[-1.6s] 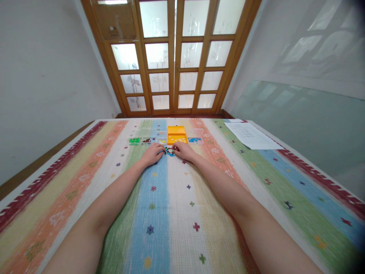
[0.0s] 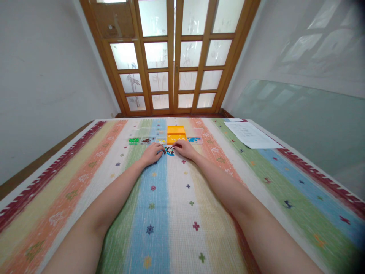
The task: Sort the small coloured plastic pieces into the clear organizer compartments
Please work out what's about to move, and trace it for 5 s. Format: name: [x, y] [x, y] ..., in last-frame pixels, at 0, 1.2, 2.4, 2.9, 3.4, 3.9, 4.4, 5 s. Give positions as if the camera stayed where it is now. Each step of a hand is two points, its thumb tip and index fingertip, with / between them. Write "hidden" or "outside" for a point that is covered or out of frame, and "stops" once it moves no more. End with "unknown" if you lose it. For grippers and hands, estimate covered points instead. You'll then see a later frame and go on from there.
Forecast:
left hand: [162, 153]/[166, 153] [162, 153]/[166, 153] [157, 149]/[160, 149] [153, 149]/[157, 148] [147, 157]/[150, 156] [161, 155]/[158, 157] [157, 150]/[155, 153] [157, 150]/[155, 153]
right hand: [176, 147]/[173, 147] [173, 148]/[172, 149] [175, 148]/[172, 149] [174, 148]/[171, 149] [174, 149]/[171, 150] [171, 151]/[169, 152] [164, 160]/[163, 161] [179, 141]/[177, 140]

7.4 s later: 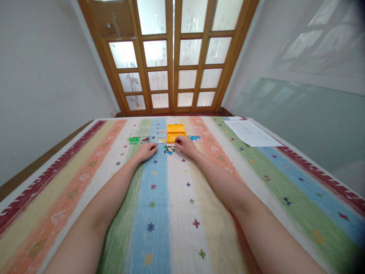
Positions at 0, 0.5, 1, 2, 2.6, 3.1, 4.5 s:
small blue plastic piece: [176, 142] [200, 130] [197, 133] hidden hidden hidden hidden
small dark brown plastic piece: hidden hidden hidden hidden [165, 151] [165, 151] [150, 140]
left hand: [157, 149]/[156, 152] [157, 149]/[156, 152] [157, 149]/[155, 152] [164, 154]/[167, 152] [165, 153]/[167, 154] [164, 154]/[166, 154] [149, 142]/[151, 136]
right hand: [177, 144]/[176, 145] [201, 130]/[200, 131] [198, 132]/[197, 133] [180, 144]/[179, 146] stops

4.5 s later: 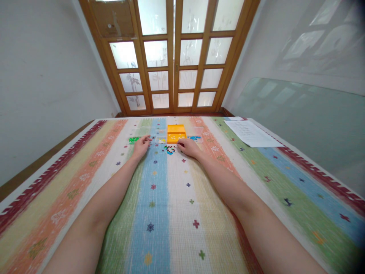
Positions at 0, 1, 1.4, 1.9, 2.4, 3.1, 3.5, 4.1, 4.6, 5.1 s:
left hand: [149, 142]/[151, 136] [161, 149]/[164, 149] [152, 143]/[155, 139] [163, 153]/[168, 148] [162, 152]/[168, 149] [158, 150]/[161, 150] [158, 150]/[160, 151] [157, 147]/[158, 146] [140, 138]/[141, 136] [135, 139]/[133, 133]
right hand: [178, 145]/[178, 147] [178, 145]/[178, 148] [178, 146]/[178, 148] [178, 146]/[177, 148] [178, 146]/[177, 148] [175, 149]/[174, 149] [176, 149]/[173, 150] [175, 153]/[173, 153] [175, 151]/[174, 152] [176, 149]/[175, 150]

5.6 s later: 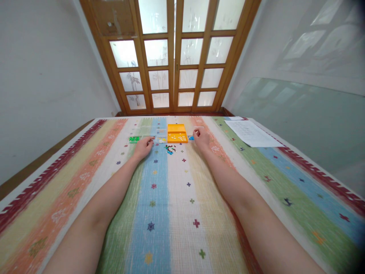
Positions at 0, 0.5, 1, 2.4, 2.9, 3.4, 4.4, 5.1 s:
small green plastic piece: hidden hidden hidden [166, 147] [166, 148] [165, 148] hidden [138, 137]
left hand: [152, 142]/[155, 139] [165, 153]/[168, 153] [166, 155]/[168, 155] [160, 149]/[163, 149] [163, 152]/[167, 151] [163, 151]/[168, 151] [141, 137]/[145, 134] [136, 138]/[139, 136]
right hand: [195, 133]/[194, 133] [187, 138]/[184, 137] [177, 149]/[175, 151] [169, 157]/[167, 159] [169, 158]/[168, 160] [170, 157]/[169, 161] [172, 156]/[169, 157] [182, 138]/[181, 138]

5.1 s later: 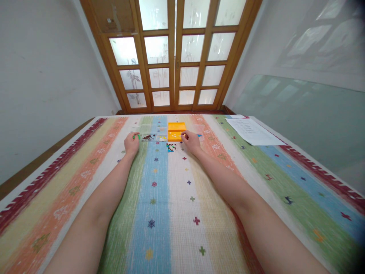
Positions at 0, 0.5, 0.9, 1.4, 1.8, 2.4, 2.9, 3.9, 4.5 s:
left hand: [136, 136]/[140, 134] [153, 141]/[157, 140] [165, 150]/[170, 146] [165, 150]/[169, 146] [166, 151]/[169, 145] [162, 149]/[164, 149] [161, 148]/[163, 149] [150, 139]/[153, 138] [133, 135]/[134, 134]
right hand: [183, 137]/[181, 137] [187, 136]/[185, 134] [182, 139]/[179, 138] [179, 143]/[177, 144] [176, 150]/[176, 149] [180, 150]/[177, 150] [180, 149]/[177, 150] [180, 145]/[178, 145] [180, 144]/[179, 145]

